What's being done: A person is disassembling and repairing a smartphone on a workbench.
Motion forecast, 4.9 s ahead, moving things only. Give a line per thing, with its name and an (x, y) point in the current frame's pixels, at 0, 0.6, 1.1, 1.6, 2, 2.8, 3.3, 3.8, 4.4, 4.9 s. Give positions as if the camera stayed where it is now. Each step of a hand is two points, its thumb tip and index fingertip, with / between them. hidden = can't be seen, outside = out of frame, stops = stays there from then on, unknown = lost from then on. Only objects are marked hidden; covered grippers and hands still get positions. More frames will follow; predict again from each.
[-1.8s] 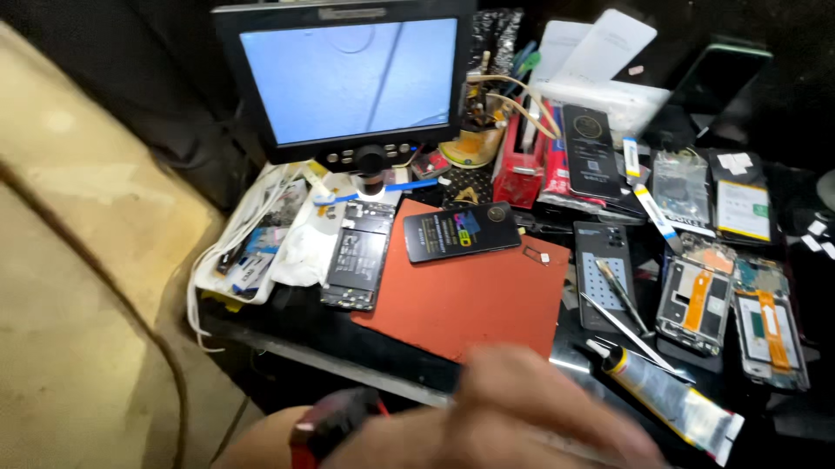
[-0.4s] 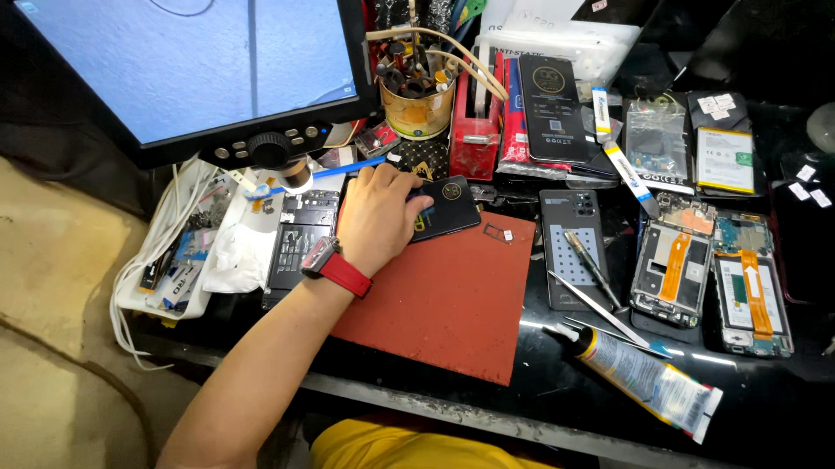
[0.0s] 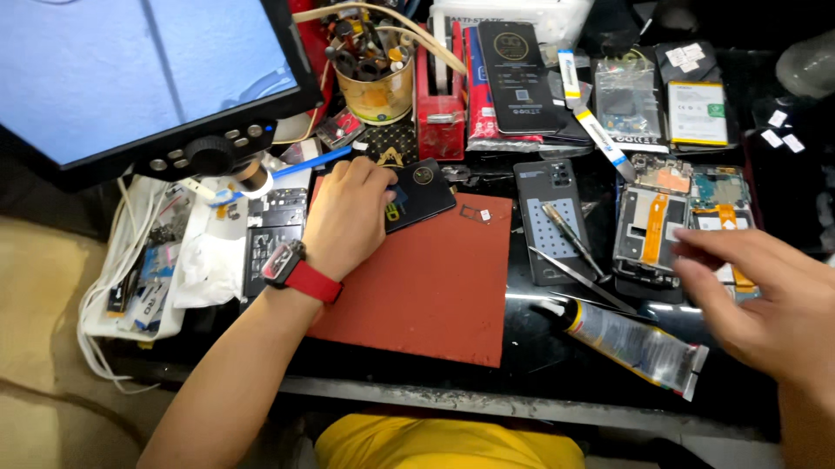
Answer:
left hand: (391, 196)/(394, 187) (395, 204)/(392, 190) (394, 204)/(391, 184) (395, 204)/(393, 183) (398, 214)/(407, 199) (404, 209)/(403, 208) (397, 212)/(374, 189) (394, 210)/(381, 192) (383, 192)/(387, 194) (385, 190)/(389, 170)
right hand: (687, 263)/(687, 239) (606, 238)/(603, 206) (589, 248)/(585, 216) (587, 251)/(582, 218) stops

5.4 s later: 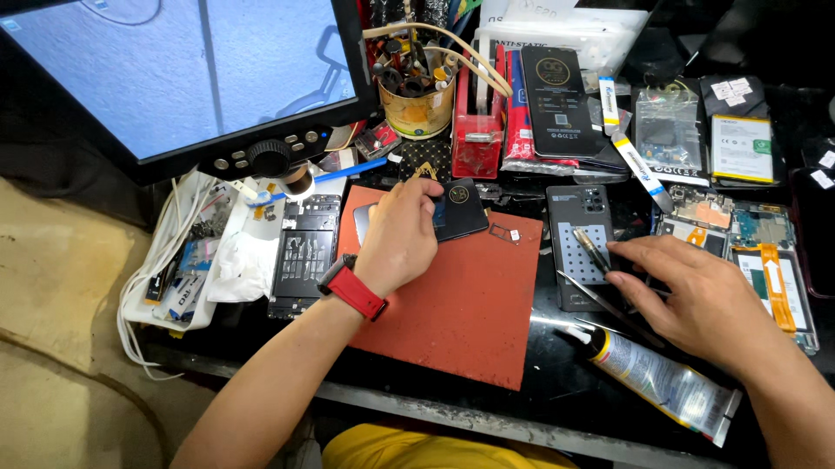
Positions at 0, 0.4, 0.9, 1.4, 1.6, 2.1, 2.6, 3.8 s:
black smartphone with OLED-labelled screen and open back: (425, 216) (425, 216) (425, 216) (425, 216) (425, 216) (432, 216) (438, 216) (478, 207)
craft knife with dark handle: (604, 267) (604, 267) (604, 267) (604, 267) (604, 267) (604, 267) (617, 262) (573, 245)
small piece of blue film: (436, 206) (450, 200) (469, 191) (463, 180) (451, 166) hidden hidden hidden
left hand: (423, 206)/(437, 195) (382, 189)/(386, 144) (420, 201)/(417, 195) (469, 183)/(447, 186) (436, 173)/(432, 184) (407, 194)/(405, 188) (442, 239)/(416, 196) (468, 219)/(460, 173)
right hand: (616, 281)/(613, 247) (615, 279)/(612, 249) (608, 272)/(609, 237) (612, 276)/(615, 243) (613, 275)/(615, 242) (610, 266)/(607, 236) (614, 267)/(600, 246) (582, 249)/(567, 227)

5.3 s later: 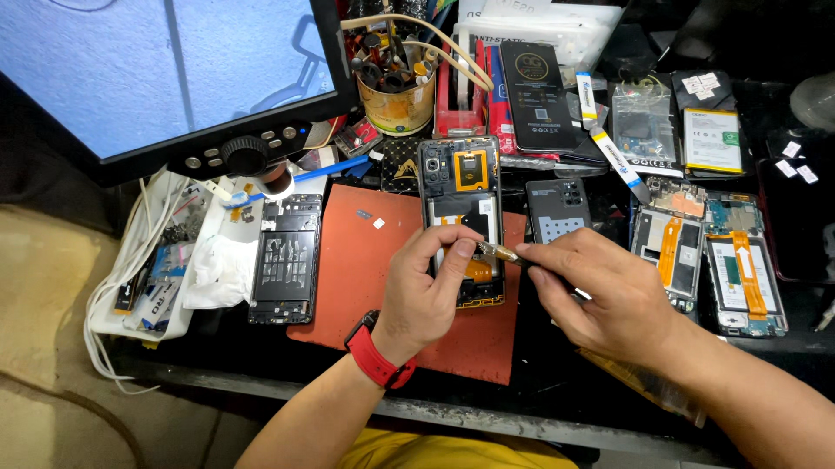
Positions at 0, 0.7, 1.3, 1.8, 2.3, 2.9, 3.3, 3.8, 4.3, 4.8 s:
craft knife with dark handle: (528, 264) (541, 233) (519, 243) (514, 237) (510, 238) (510, 233) (509, 233) (510, 253) stops
left hand: (466, 243)/(479, 240) (456, 255)/(486, 226) (455, 267)/(495, 237) (456, 271)/(496, 236) (455, 275)/(495, 237) (451, 275)/(492, 237) (451, 261)/(477, 233) (458, 244)/(462, 244) stops
right hand: (535, 270)/(520, 250) (554, 245)/(543, 227) (524, 249)/(509, 224) (516, 242)/(497, 196) (511, 244)/(490, 201) (500, 244)/(490, 205) (505, 251)/(490, 223) (515, 261)/(495, 247) (507, 258)/(498, 254) (507, 259)/(495, 258)

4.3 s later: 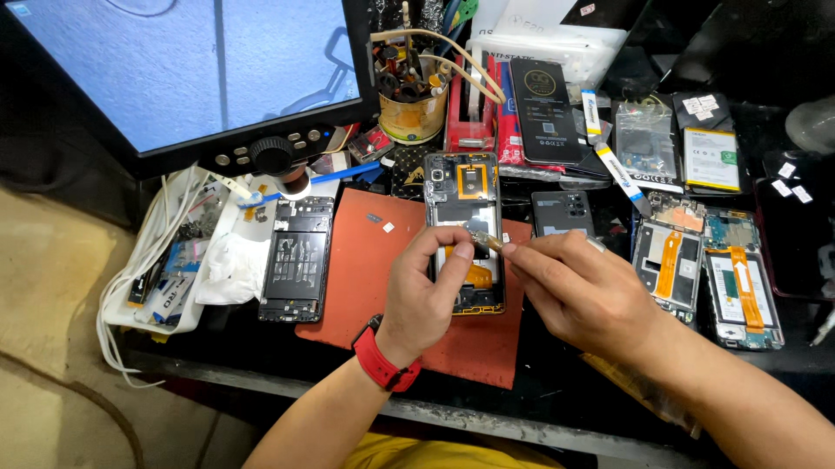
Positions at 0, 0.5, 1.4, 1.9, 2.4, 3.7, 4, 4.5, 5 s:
black smartphone with OLED-labelled screen and open back: (463, 232) (465, 232) (458, 229) (452, 225) (423, 212) (418, 215) (418, 216) (414, 215) (425, 216)
craft knife with dark handle: (522, 258) (520, 259) (521, 265) (543, 260) (510, 292) (507, 313) stops
left hand: (468, 246)/(473, 244) (466, 245)/(472, 244) (461, 244)/(471, 247) (450, 247)/(407, 192) (378, 217)/(430, 181) (370, 221)/(432, 182) (369, 223)/(430, 184) (373, 230)/(414, 185) (392, 245)/(418, 192)
right hand: (517, 261)/(508, 256) (517, 261)/(506, 260) (515, 271)/(509, 269) (539, 270)/(539, 250) (512, 300)/(502, 282) (507, 324)/(499, 303) (507, 325)/(499, 305) (506, 321)/(496, 303) (510, 320)/(490, 299)

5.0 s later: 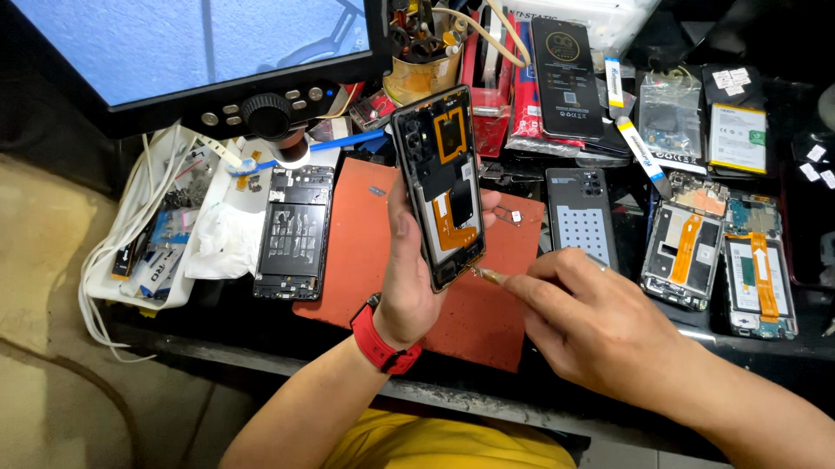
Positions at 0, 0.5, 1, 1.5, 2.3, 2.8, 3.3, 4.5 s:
right hand: (525, 302)/(505, 279) (517, 298)/(501, 262) (506, 304)/(486, 261) (517, 301)/(488, 263) (509, 294)/(495, 254) (508, 305)/(490, 268) (503, 301)/(499, 270) (506, 294)/(498, 279)

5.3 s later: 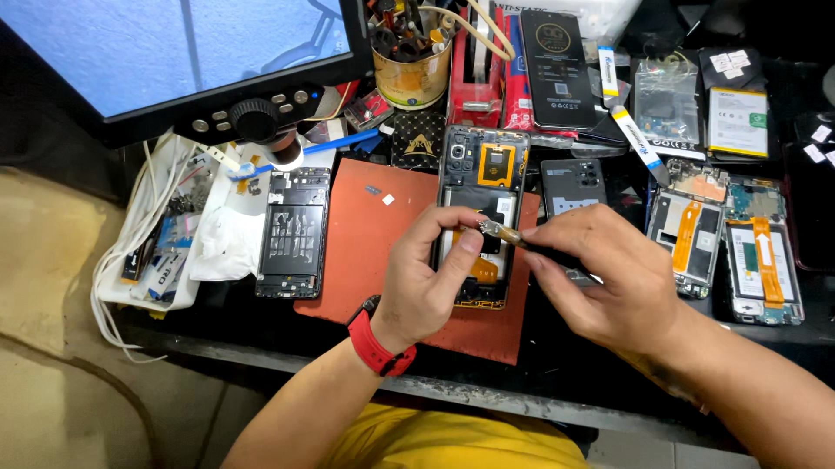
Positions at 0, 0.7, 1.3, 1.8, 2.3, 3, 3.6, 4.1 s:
black smartphone with OLED-labelled screen and open back: (480, 216) (469, 211) (468, 210) (468, 210) (468, 208) (486, 208) (499, 216) (504, 219)
craft knife with dark handle: (539, 249) (529, 247) (530, 247) (528, 246) (554, 241) (592, 191) (598, 190) (602, 191)
left hand: (477, 239)/(483, 219) (466, 229)/(478, 221) (469, 227)/(483, 218) (468, 227)/(482, 213) (473, 231)/(485, 224) (491, 244)/(504, 236) (504, 255)/(514, 248) (510, 260)/(519, 251)
right hand: (529, 251)/(527, 239) (529, 251)/(524, 243) (528, 250)/(523, 243) (527, 244)/(522, 244) (546, 236)/(544, 230) (595, 193)/(594, 186) (609, 195)/(603, 165) (595, 210)/(602, 152)

